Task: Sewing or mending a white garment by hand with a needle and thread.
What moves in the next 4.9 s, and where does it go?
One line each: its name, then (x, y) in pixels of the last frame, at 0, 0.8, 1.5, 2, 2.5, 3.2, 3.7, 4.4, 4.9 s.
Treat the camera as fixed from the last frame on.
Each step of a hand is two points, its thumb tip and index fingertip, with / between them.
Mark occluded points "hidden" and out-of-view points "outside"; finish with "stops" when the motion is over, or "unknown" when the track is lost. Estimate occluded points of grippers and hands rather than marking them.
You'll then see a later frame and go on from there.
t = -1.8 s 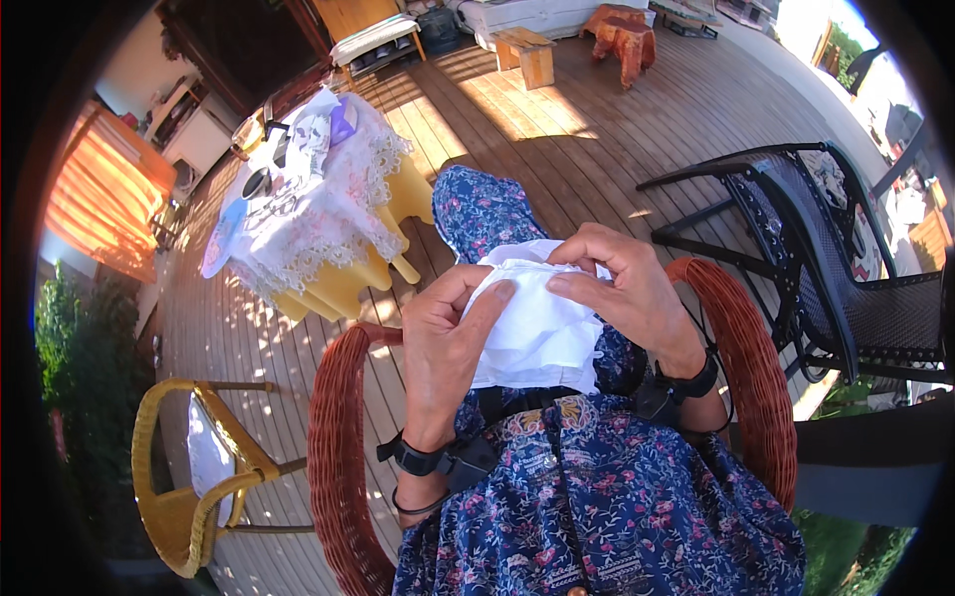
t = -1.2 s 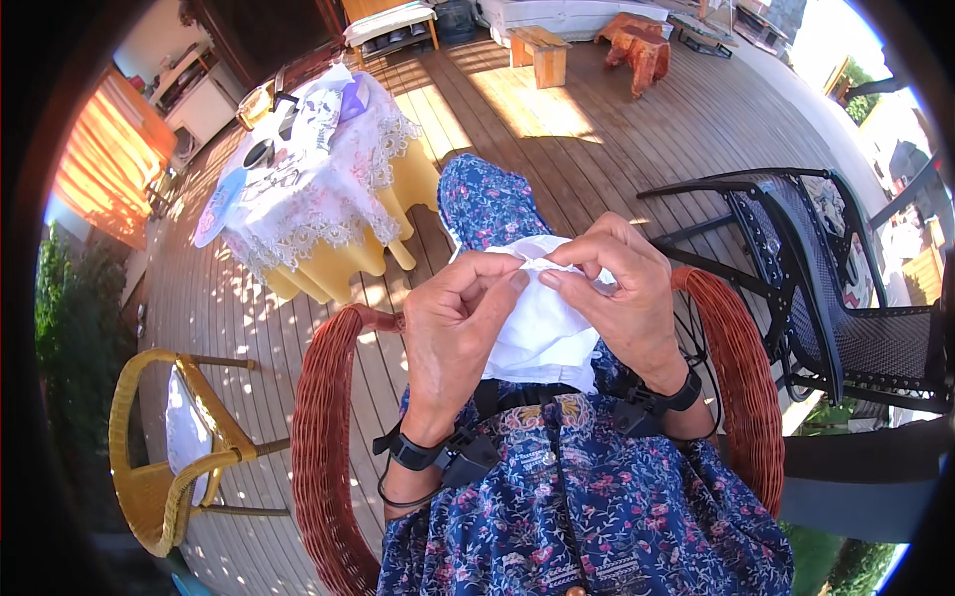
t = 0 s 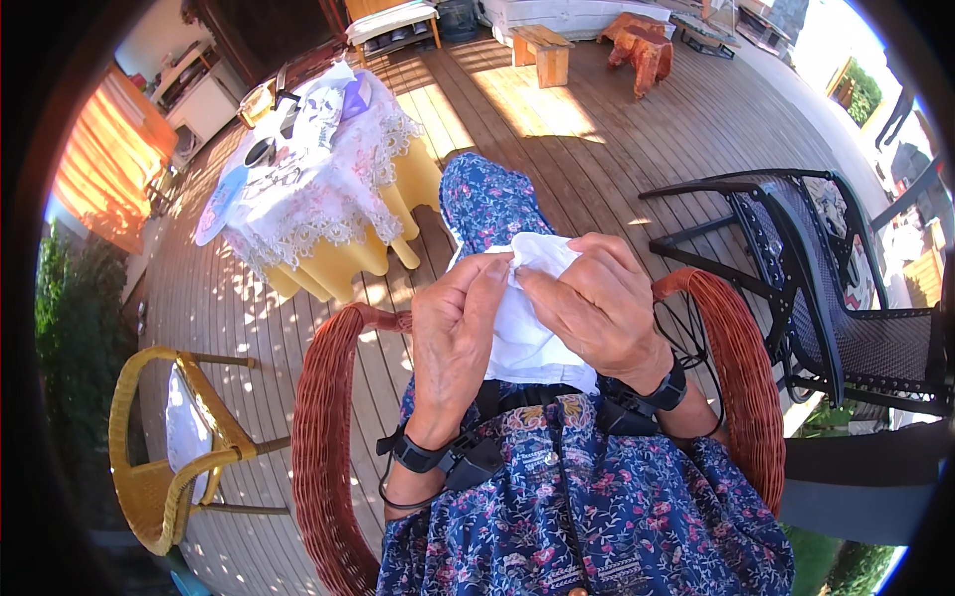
white garment: (530, 317) (512, 301) (545, 312) (556, 309) (559, 290) (543, 296) (568, 253) (507, 207) (508, 245)
sewing needle with thread: hidden hidden (624, 323) (650, 314) (667, 236) (659, 186) (641, 114) hidden hidden
left hand: (502, 270)/(514, 267) (461, 235)/(471, 240) (485, 341)/(499, 325) (516, 370)/(538, 355) (551, 350)/(562, 346) (530, 242)/(539, 238) (490, 102)/(551, 92) (497, 103)/(501, 110) (430, 221)/(500, 215)
right hand: (537, 296)/(531, 279) (551, 309)/(550, 294) (593, 286)/(600, 284) (630, 282)/(631, 278) (607, 229)/(622, 220) (537, 254)/(551, 234) (561, 138)/(549, 159) (521, 92)/(510, 100) (579, 218)/(560, 222)

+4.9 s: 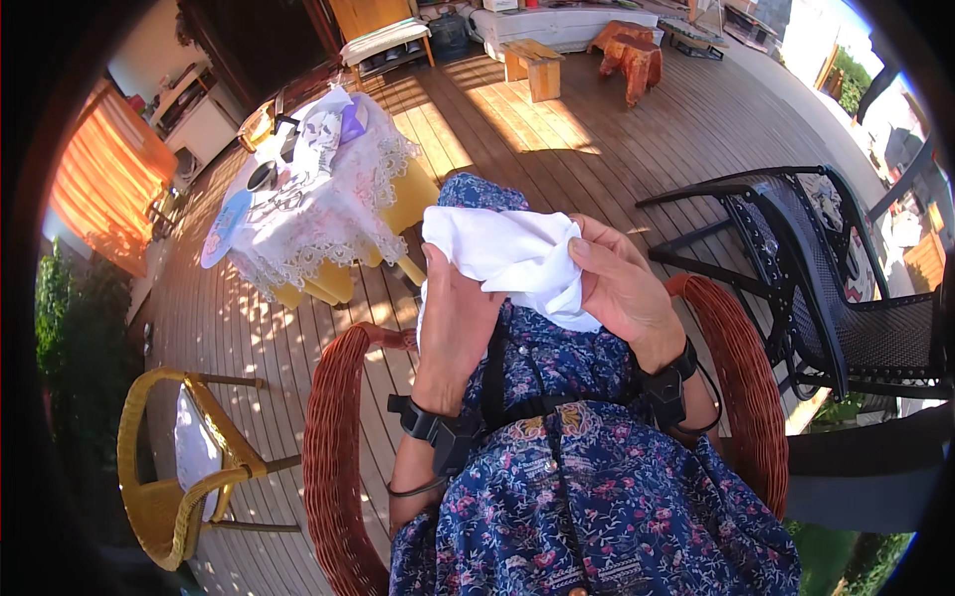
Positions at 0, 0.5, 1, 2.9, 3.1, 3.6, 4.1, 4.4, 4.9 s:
white garment: (507, 261) (495, 282) (502, 287) (477, 277) (483, 281) (484, 281) (487, 283) (485, 282) (508, 285)
left hand: (434, 240)/(500, 232) (436, 254)/(449, 241) (491, 301)/(483, 256) (521, 292)/(497, 263) (528, 302)/(505, 267) (515, 295)/(492, 263) (519, 298)/(494, 262) (521, 299)/(496, 262) (495, 308)/(478, 268)
right hand: (572, 233)/(555, 237) (558, 276)/(567, 278) (558, 282)/(556, 274) (548, 295)/(553, 278) (547, 294)/(552, 271) (552, 305)/(560, 288) (554, 290)/(552, 269) (551, 289)/(551, 274) (576, 267)/(572, 258)

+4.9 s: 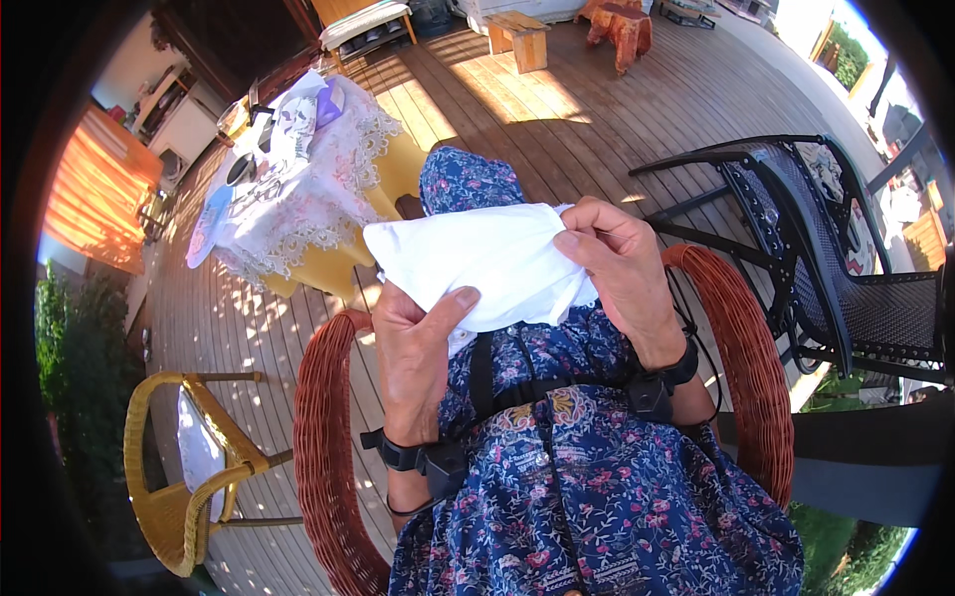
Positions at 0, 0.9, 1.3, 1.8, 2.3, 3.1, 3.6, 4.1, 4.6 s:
white garment: (485, 265) (496, 270) (502, 273) (506, 278) (507, 278) (505, 270) (490, 290) (486, 278) (479, 284)
left hand: (472, 291)/(452, 248) (467, 299)/(450, 247) (455, 280)/(445, 244) (484, 289)/(490, 261) (445, 280)/(471, 258) (500, 298)/(494, 281) (495, 276)/(496, 266) (423, 281)/(435, 245) (420, 296)/(407, 251)
right hand: (559, 241)/(553, 231) (580, 225)/(572, 218) (574, 231)/(569, 227) (569, 244)/(567, 239) (579, 239)/(576, 236) (567, 238)/(562, 233) (517, 243)/(498, 236) (510, 298)/(501, 264) (529, 265)/(523, 250)

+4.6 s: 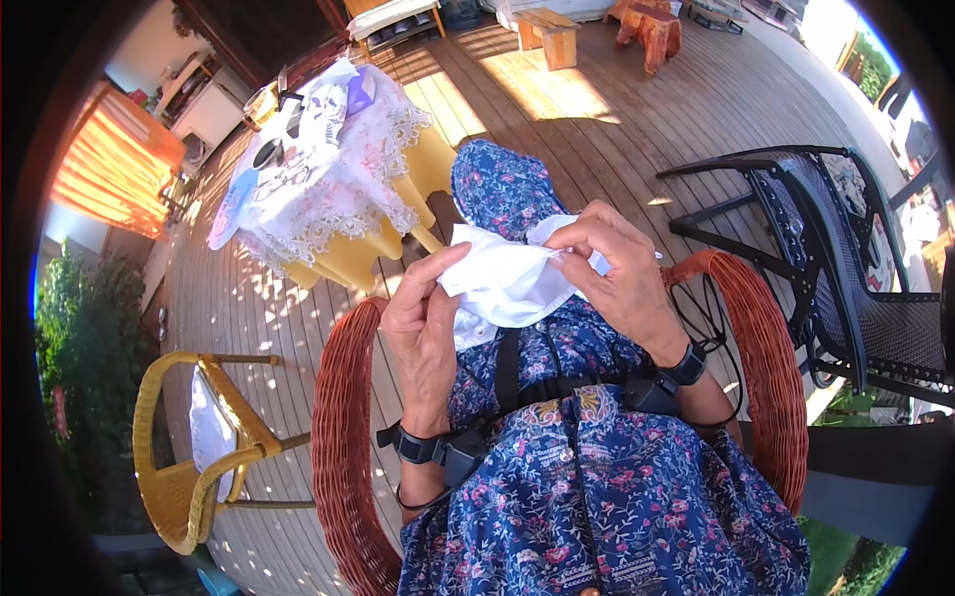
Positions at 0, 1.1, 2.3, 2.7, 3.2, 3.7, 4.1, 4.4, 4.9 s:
white garment: (510, 279) (512, 293) (524, 291) (526, 290) (523, 292) (516, 289) (514, 292) (518, 291) (522, 294)
left hand: (451, 288)/(440, 242) (443, 285)/(453, 280) (448, 293)/(454, 279) (446, 294)/(452, 279) (435, 291)/(444, 280) (433, 288)/(438, 275) (429, 290)/(435, 277) (434, 290)/(441, 276) (441, 287)/(447, 276)
right hand: (561, 262)/(556, 247) (573, 250)/(567, 265) (596, 237)/(586, 254) (595, 238)/(584, 255) (596, 234)/(573, 256) (588, 244)/(561, 253) (577, 266)/(567, 263) (584, 262)/(575, 258) (589, 262)/(581, 261)

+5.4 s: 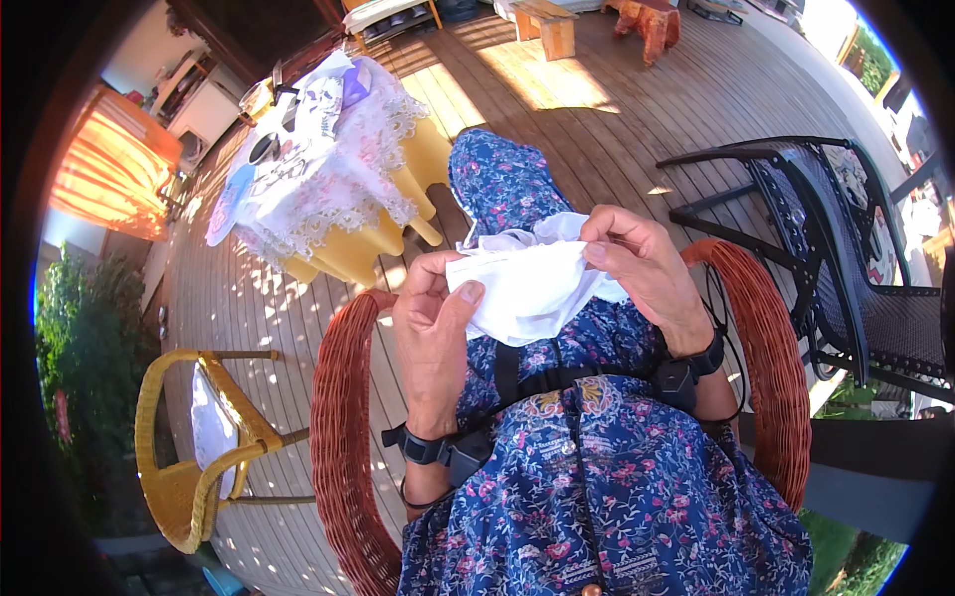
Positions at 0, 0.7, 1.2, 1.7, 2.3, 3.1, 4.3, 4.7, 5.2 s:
white garment: (525, 285) (528, 276) (533, 275) (535, 289) (528, 284) (522, 295) (545, 278) stops
left hand: (467, 279)/(467, 261) (473, 275)/(479, 259) (471, 264)/(469, 251) (507, 276)/(498, 271) (496, 279)/(501, 259) (510, 291)/(512, 276) (540, 249)/(545, 240) (538, 247)/(543, 236) (531, 247)/(536, 236)
right hand: (591, 251)/(583, 250) (595, 241)/(586, 246) (587, 243)/(577, 237) (540, 264)/(545, 247) (536, 288)/(529, 269) (541, 273)/(532, 249) (564, 243)/(556, 220) (560, 237)/(563, 222) (555, 248)/(558, 231)

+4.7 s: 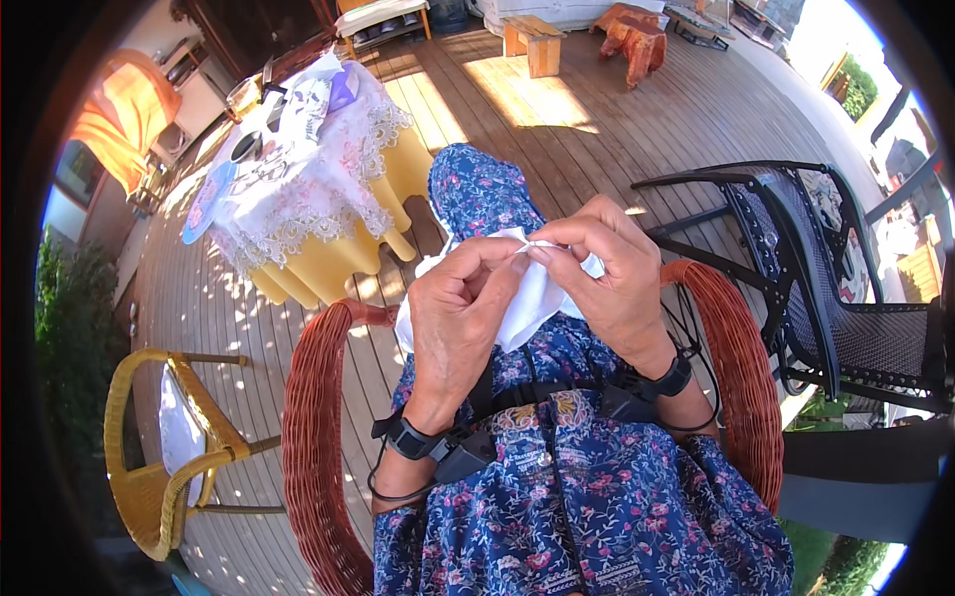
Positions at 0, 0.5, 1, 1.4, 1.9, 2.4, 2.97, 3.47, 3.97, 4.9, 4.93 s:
white garment: (522, 294) (518, 291) (514, 290) (513, 290) (512, 290) (512, 291) (488, 279) (535, 287) (523, 302) stops
left hand: (518, 262)/(523, 252) (511, 263)/(517, 252) (506, 258)/(511, 251) (504, 259)/(509, 251) (500, 257)/(505, 252) (498, 262)/(502, 249) (499, 273)/(536, 231) (524, 276)/(532, 251) (507, 284)/(517, 267) (500, 269)/(499, 270) (505, 272)/(503, 274)
right hand: (541, 253)/(544, 238) (534, 264)/(539, 247) (532, 268)/(529, 250) (530, 269)/(527, 251) (526, 273)/(524, 258) (533, 263)/(528, 256) (537, 257)/(549, 235) (554, 250)/(545, 243) (546, 269)/(537, 263) (555, 261)/(553, 265) (556, 256)/(554, 262)

